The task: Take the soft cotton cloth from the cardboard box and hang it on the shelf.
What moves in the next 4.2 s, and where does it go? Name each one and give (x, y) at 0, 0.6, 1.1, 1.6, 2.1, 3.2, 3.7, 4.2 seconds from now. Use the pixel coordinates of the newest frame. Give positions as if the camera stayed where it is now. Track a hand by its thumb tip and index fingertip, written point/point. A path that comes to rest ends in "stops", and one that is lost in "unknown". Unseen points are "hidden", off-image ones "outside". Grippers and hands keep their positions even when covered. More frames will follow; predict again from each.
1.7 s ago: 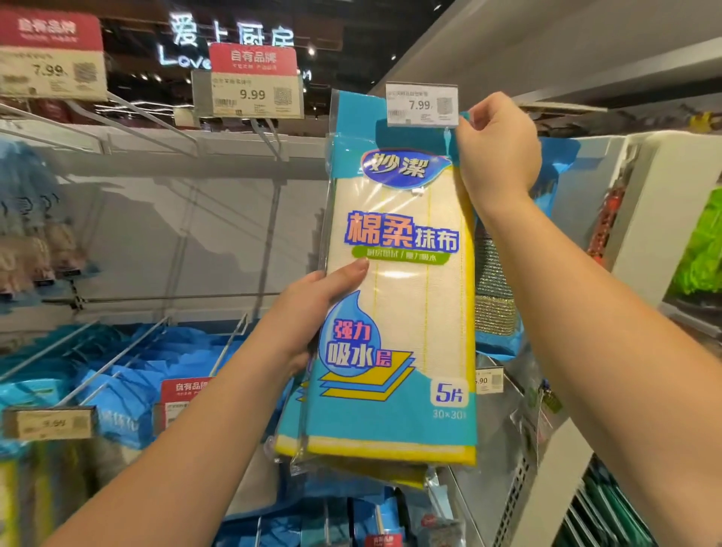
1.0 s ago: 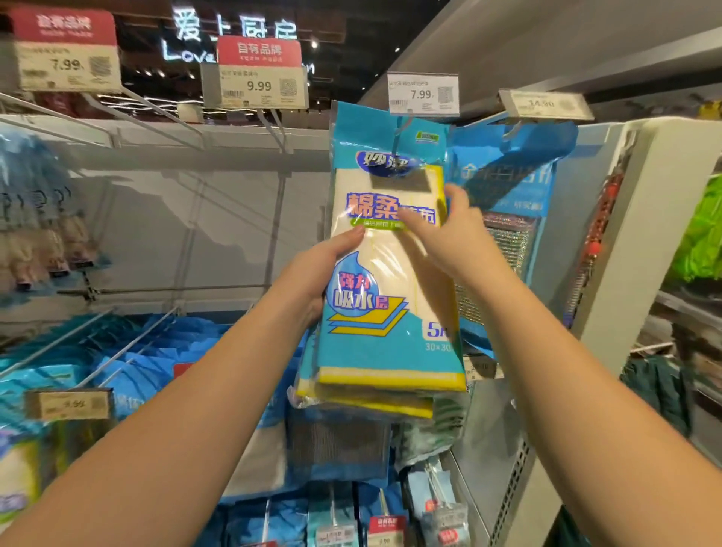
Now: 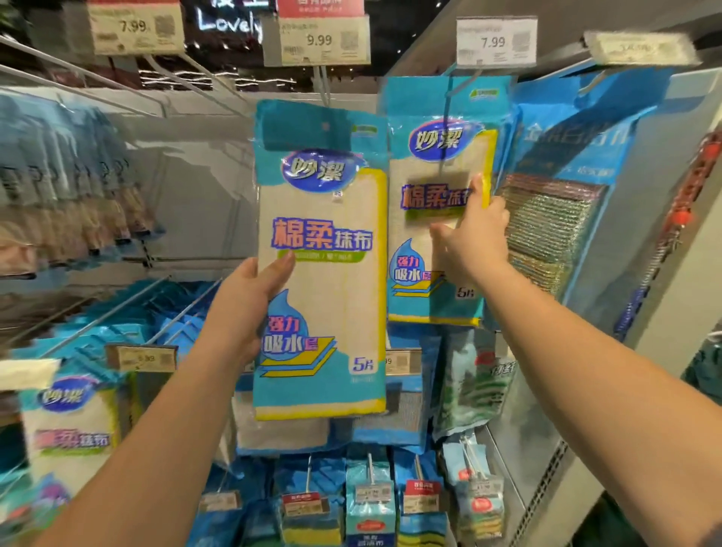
teal and yellow cotton cloth pack: (440, 205) (477, 200) hidden hidden hidden hidden hidden hidden
teal and yellow cotton cloth pack: (322, 262) (399, 258) (463, 219) (464, 235) (460, 219) (461, 211) (339, 365) hidden
left hand: (291, 257)/(295, 259) (366, 253)/(367, 255) (419, 230)/(415, 233) (418, 227)/(416, 238) (414, 209)/(411, 225) (386, 244)/(382, 259) outside unknown
right hand: (433, 221)/(481, 173) (459, 142)/(477, 126) (507, 103)/(523, 64) (489, 105)/(509, 71) (452, 225)/(490, 186) (453, 268)/(481, 223) outside outside

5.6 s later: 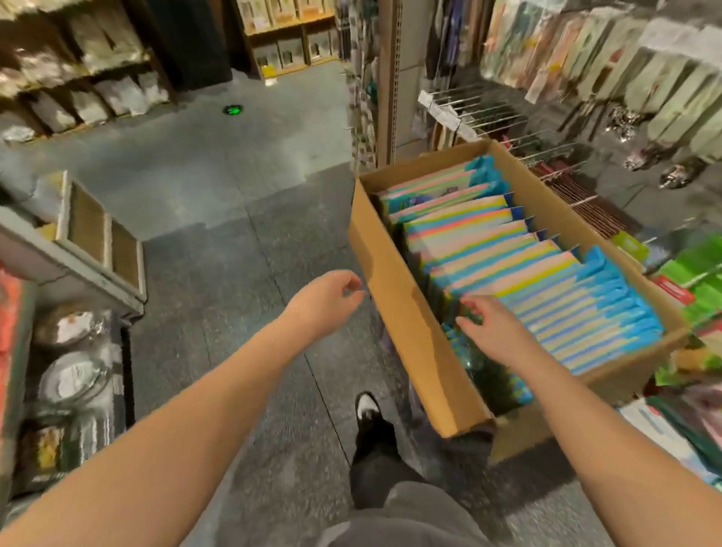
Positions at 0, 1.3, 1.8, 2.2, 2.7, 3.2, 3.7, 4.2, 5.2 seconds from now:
teal and yellow cotton cloth pack: (442, 201) (436, 167) (437, 149) (448, 137) (497, 199) outside hidden hidden hidden
teal and yellow cotton cloth pack: hidden (434, 191) (434, 172) (450, 147) hidden hidden hidden hidden hidden
teal and yellow cotton cloth pack: hidden (429, 187) (430, 166) (445, 138) hidden hidden hidden hidden hidden
left hand: (363, 289)/(359, 287) (412, 219)/(407, 193) (415, 201)/(404, 164) (417, 186)/(410, 158) (441, 241)/(442, 220) outside unknown
right hand: (457, 321)/(460, 302) (447, 193)/(437, 178) (441, 178)/(440, 163) (462, 155)/(455, 128) (571, 266)/(604, 278) outside unknown

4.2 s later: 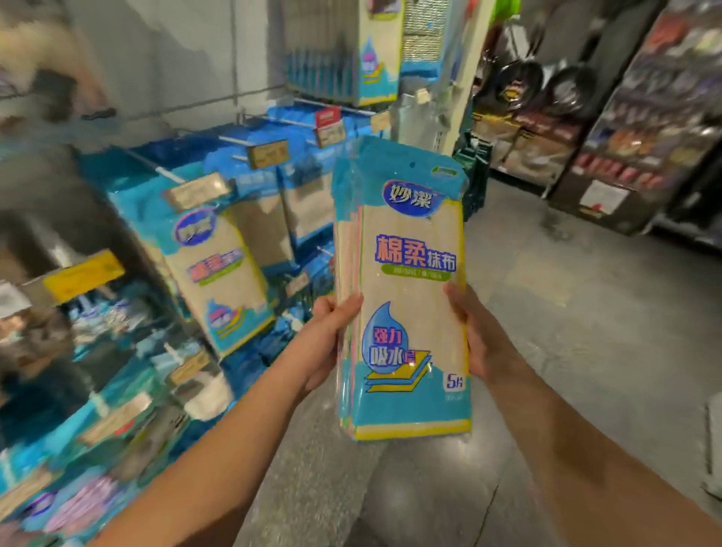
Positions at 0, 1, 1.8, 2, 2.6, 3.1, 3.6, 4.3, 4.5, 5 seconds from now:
teal and yellow cotton cloth pack: (411, 291) (502, 122) (415, 68) (404, 55) (396, 32) (400, 32) (394, 27) (392, 18) (382, 16) (369, 14)
teal and yellow cotton cloth pack: (352, 288) (463, 108) (402, 45) (402, 29) (405, 4) (413, 41) (412, 43) (396, 54) (385, 68) (386, 75)
left hand: (364, 296)/(355, 310) (480, 120)/(480, 126) (425, 54)/(406, 66) (426, 32)/(403, 50) (419, 13)/(414, 22) (425, 16)/(418, 33) (423, 4)/(418, 25) (402, 38)/(390, 59) (385, 58)/(373, 72) (386, 68)/(368, 83)
right hand: (437, 283)/(428, 279) (537, 72)/(531, 71) outside outside outside outside outside outside outside (384, 5)/outside

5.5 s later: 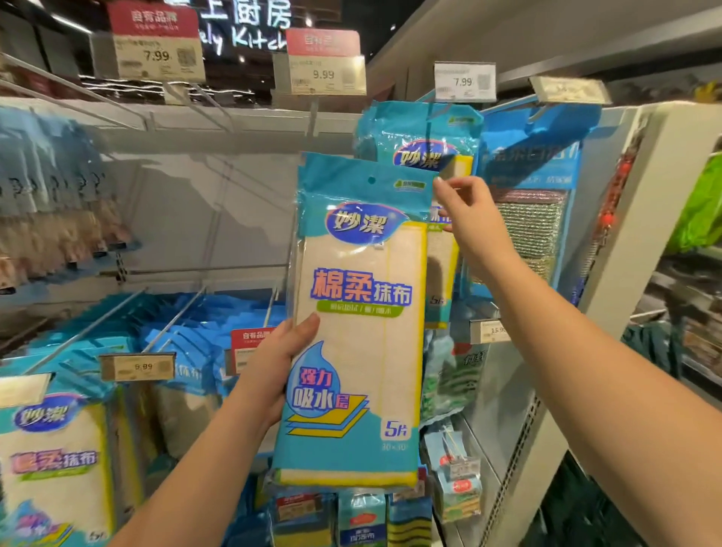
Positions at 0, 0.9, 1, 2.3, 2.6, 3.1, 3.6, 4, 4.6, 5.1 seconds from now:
teal and yellow cotton cloth pack: (359, 319) (441, 254) (444, 247) (439, 231) (433, 226) (426, 215) (472, 207) hidden hidden hidden
teal and yellow cotton cloth pack: hidden (417, 421) (421, 416) (413, 378) (335, 294) (331, 299) (402, 277) (444, 239) (444, 229) (436, 231)
left hand: (322, 320)/(331, 321) (407, 285)/(412, 294) (409, 278)/(416, 287) (403, 234)/(410, 262) (320, 295)/(319, 299) (303, 309)/(311, 306) (375, 287)/(376, 286) (420, 260)/(417, 260) (417, 246)/(413, 251) (409, 237)/(405, 250)
right hand: (434, 180)/(441, 187) (492, 107)/(508, 132) (491, 103)/(495, 124) (437, 208)/(468, 177) (429, 218)/(462, 181) (419, 224)/(452, 189) (457, 173)/(458, 163) (479, 133)/(483, 110) (476, 123)/(483, 98) (459, 182)/(484, 152)

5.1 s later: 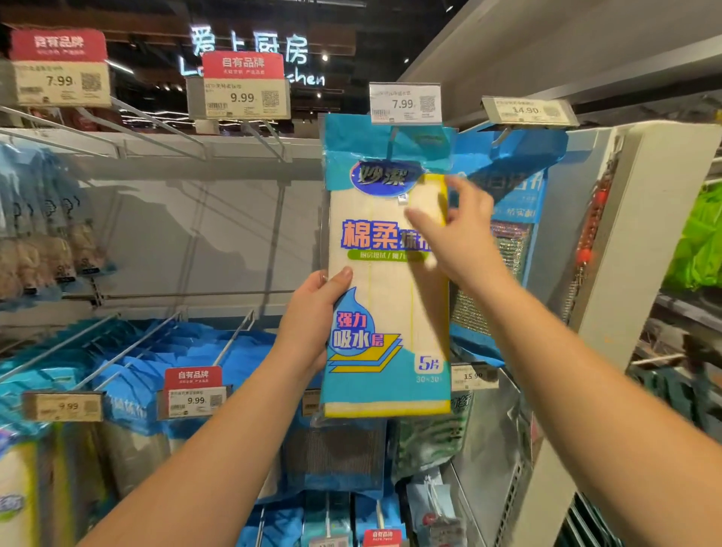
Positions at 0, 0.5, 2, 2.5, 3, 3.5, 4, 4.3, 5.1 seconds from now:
left hand: (353, 273)/(353, 286) (349, 265)/(335, 272) unknown
right hand: (408, 212)/(440, 179) (384, 282)/(427, 237) unknown

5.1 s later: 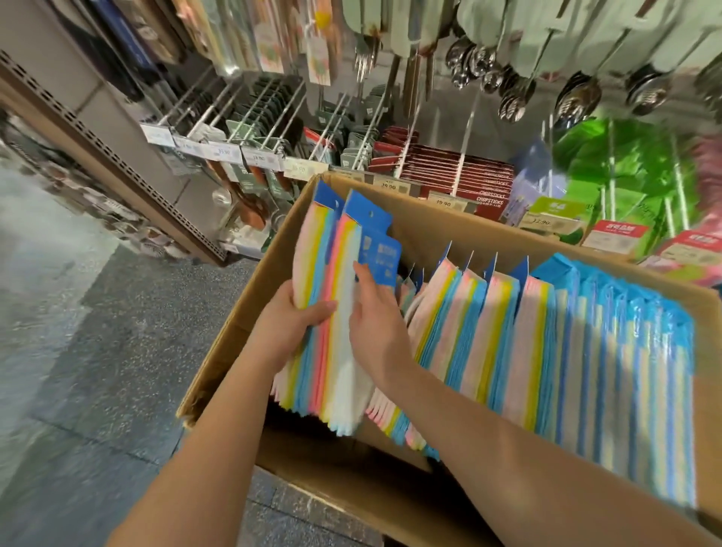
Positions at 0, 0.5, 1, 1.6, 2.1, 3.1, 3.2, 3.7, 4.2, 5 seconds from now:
blue-header cloth pack with pink and yellow layers: (354, 316) (603, 365) outside hidden hidden hidden hidden hidden hidden hidden
blue-header cloth pack with blue and yellow layers: (308, 299) (488, 352) outside hidden hidden hidden hidden hidden hidden hidden
left hand: (337, 303)/(317, 284) (557, 374)/(510, 309) outside unknown
right hand: (359, 300)/(358, 257) (702, 374)/outside unknown

